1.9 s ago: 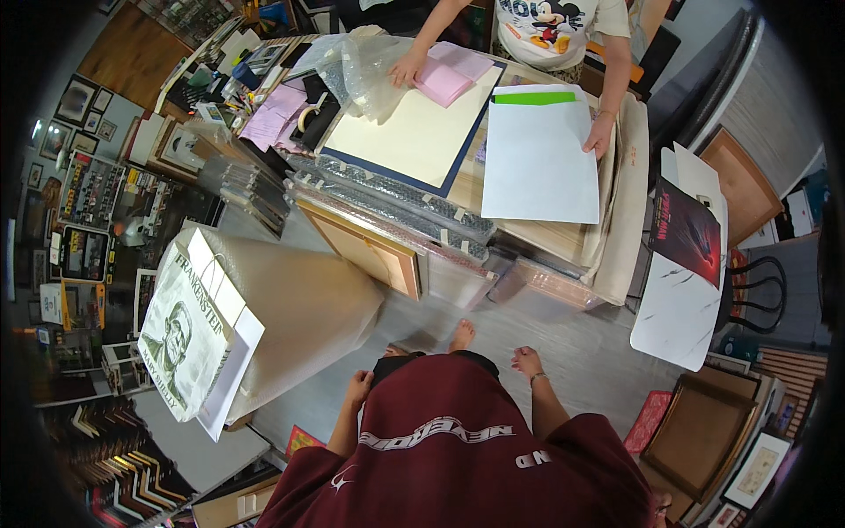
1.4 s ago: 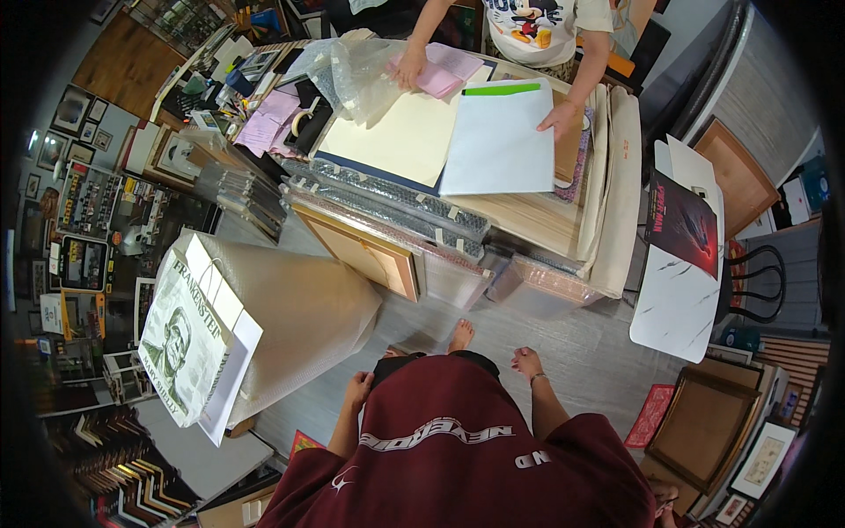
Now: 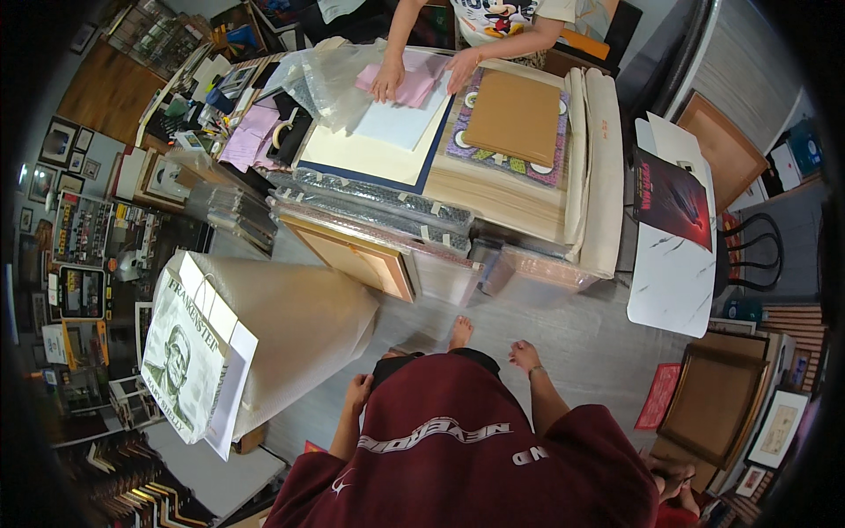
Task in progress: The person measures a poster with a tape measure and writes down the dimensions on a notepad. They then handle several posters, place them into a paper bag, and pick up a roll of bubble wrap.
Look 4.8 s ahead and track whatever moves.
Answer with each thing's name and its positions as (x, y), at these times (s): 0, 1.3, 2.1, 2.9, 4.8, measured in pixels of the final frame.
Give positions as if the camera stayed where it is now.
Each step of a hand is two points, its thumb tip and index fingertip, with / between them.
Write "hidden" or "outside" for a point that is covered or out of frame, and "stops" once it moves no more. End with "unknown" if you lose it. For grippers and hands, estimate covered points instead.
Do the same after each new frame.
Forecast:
left hand: (372, 374)/(370, 377) (371, 351)/(372, 354) (366, 365)/(367, 367) (387, 354)/(386, 357) (348, 436)/(351, 439)
right hand: (511, 343)/(509, 347) (495, 374)/(497, 375) (479, 389)/(481, 390) (503, 371)/(506, 368) (482, 366)/(480, 375)

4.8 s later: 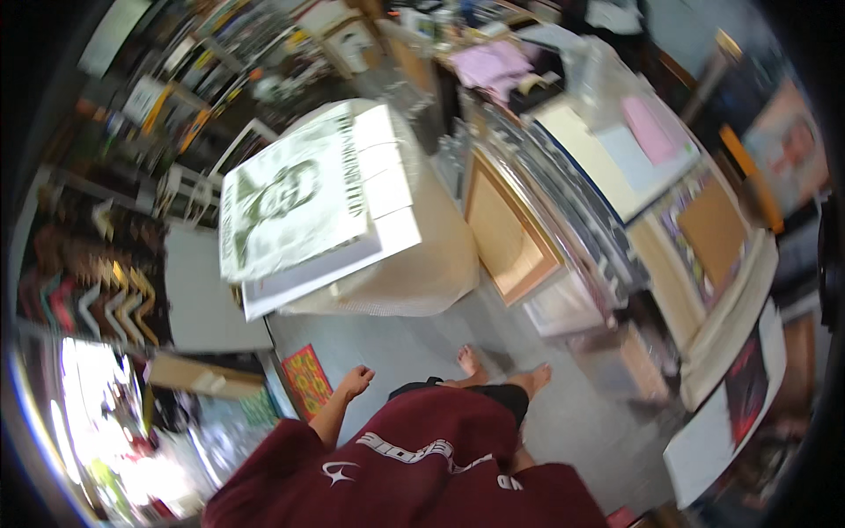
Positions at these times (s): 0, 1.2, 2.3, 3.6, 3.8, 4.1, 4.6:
left hand: (377, 382)/(375, 386) (398, 355)/(396, 353) (419, 361)/(417, 366) (455, 382)/(454, 388) (457, 397)/(457, 402) (454, 415)/(455, 420) (428, 438)/(436, 441)
right hand: (533, 403)/(523, 409) (528, 419)/(528, 416) (549, 410)/(552, 408) (586, 368)/(592, 368) (590, 366)/(595, 363) (586, 359)/(593, 354) (534, 355)/(545, 350)

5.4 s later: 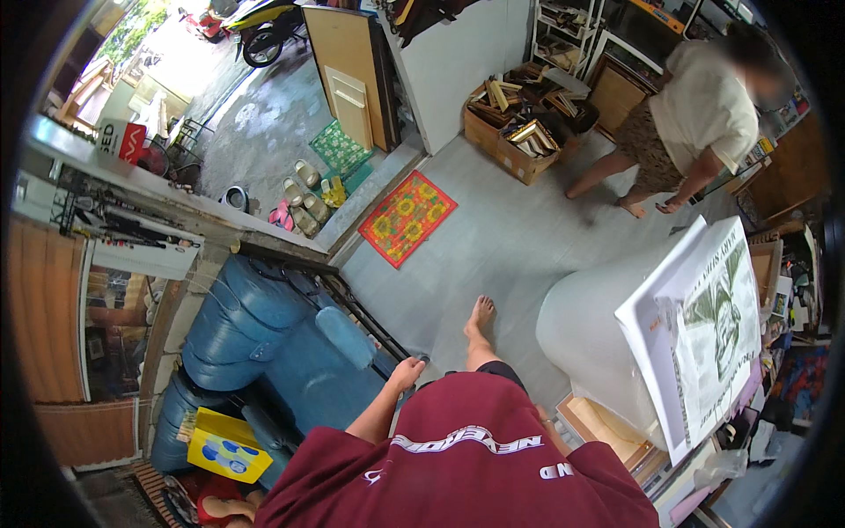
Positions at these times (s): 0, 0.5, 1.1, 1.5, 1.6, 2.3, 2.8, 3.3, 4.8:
left hand: (423, 362)/(418, 366) (418, 285)/(415, 295) (462, 170)/(455, 176) (524, 158)/(513, 161) (540, 156)/(529, 156) (665, 230)/(659, 230) (693, 227)/(686, 221) (710, 253)/(707, 264) (694, 278)/(692, 278)
right hand: (521, 406)/(521, 410) (517, 371)/(516, 382) (501, 317)/(496, 331) (529, 270)/(517, 280) (538, 266)/(524, 275) (596, 237)/(583, 241) (647, 243)/(644, 239) (688, 263)/(681, 262) (767, 374)/(765, 376)

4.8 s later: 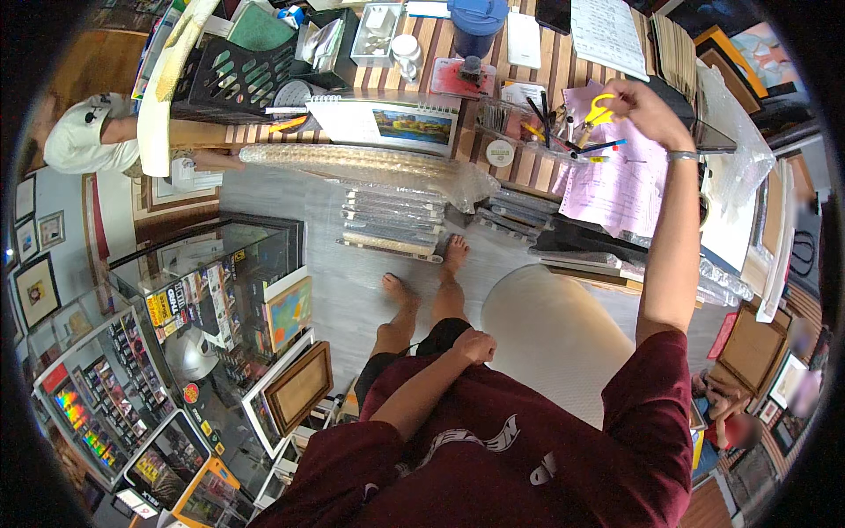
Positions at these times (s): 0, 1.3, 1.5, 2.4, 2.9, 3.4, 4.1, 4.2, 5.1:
yellow-handled scissors: (595, 115) (434, 409) (439, 420) (451, 383) (448, 382) stops
left hand: (489, 359)/(486, 356) (444, 354)/(438, 352) (447, 356)/(441, 354) (454, 362)/(450, 360) (455, 364)/(451, 362) (455, 366)/(451, 362) (455, 363)/(452, 361) stops
right hand: (603, 102)/(603, 104) (428, 412)/(420, 399) (436, 422)/(430, 409) (447, 393)/(455, 389) (446, 391)/(452, 387) (445, 391)/(449, 387) (442, 388)/(445, 387) (441, 388)/(445, 387) (440, 389)/(439, 390)

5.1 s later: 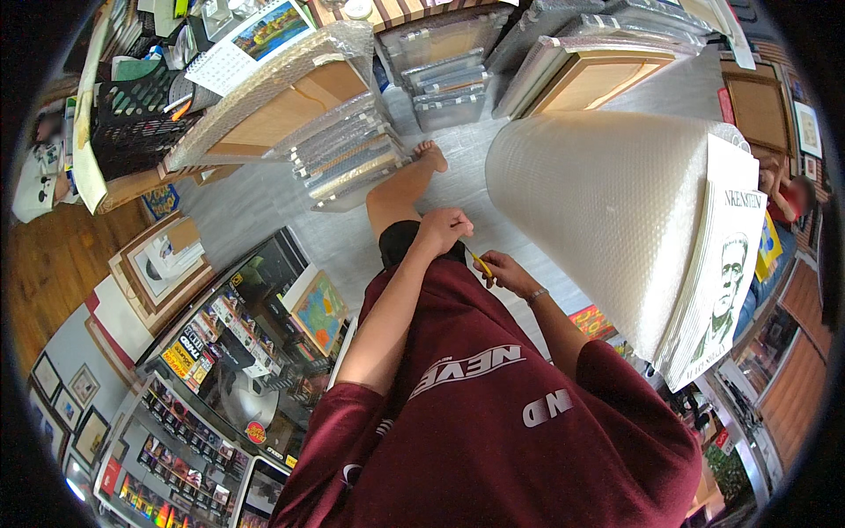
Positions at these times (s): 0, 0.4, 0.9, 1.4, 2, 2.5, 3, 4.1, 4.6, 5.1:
yellow-handled scissors: (481, 264) (481, 265) (476, 260) (475, 260) (476, 262) (514, 158) outside outside stops
left hand: (470, 226)/(466, 228) (471, 226)/(467, 228) (470, 226)/(467, 228) (469, 227)/(466, 229) (466, 219)/(464, 220) (311, 296)/(317, 301) (387, 324)/(390, 331) (331, 212)/(337, 214) (379, 270)/(389, 272) (448, 277)/(451, 277)
right hand: (475, 264)/(478, 269) (474, 263)/(480, 268) (476, 269)/(484, 260) (475, 269)/(484, 260) (475, 266)/(482, 263) (514, 163)/(512, 153) outside (327, 12)/(314, 9) (386, 283)/(392, 282) (543, 339)/(538, 345)

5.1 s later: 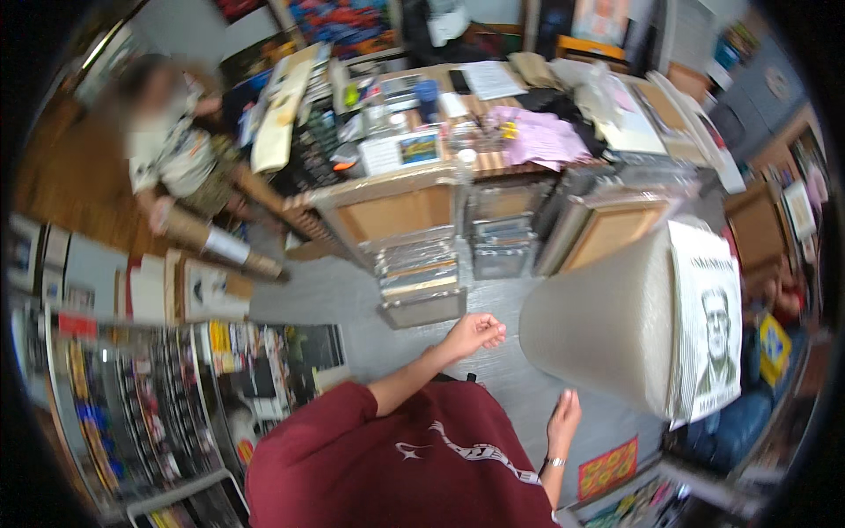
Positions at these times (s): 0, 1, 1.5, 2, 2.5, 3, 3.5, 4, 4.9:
cardboard mailing tube with white label: (220, 243) (220, 243) (230, 233) (240, 237) (423, 285) (602, 376) (667, 424) (715, 431) (748, 401)
left hand: (499, 326)/(499, 331) (215, 234)/(195, 257) (210, 218)/(189, 225) (207, 243)/(218, 216) (328, 212)/(372, 188) (632, 318)/(645, 288) (711, 432)/(722, 379) (754, 420)/(755, 412) (769, 410)/(771, 393)
right hand: (566, 392)/(561, 403) (563, 469)/(563, 467) (527, 452)/(526, 453) (472, 362)/(472, 364) (561, 425)/(553, 400) (587, 511)/(585, 494) outside/(575, 527) outside (689, 500)/(686, 496)

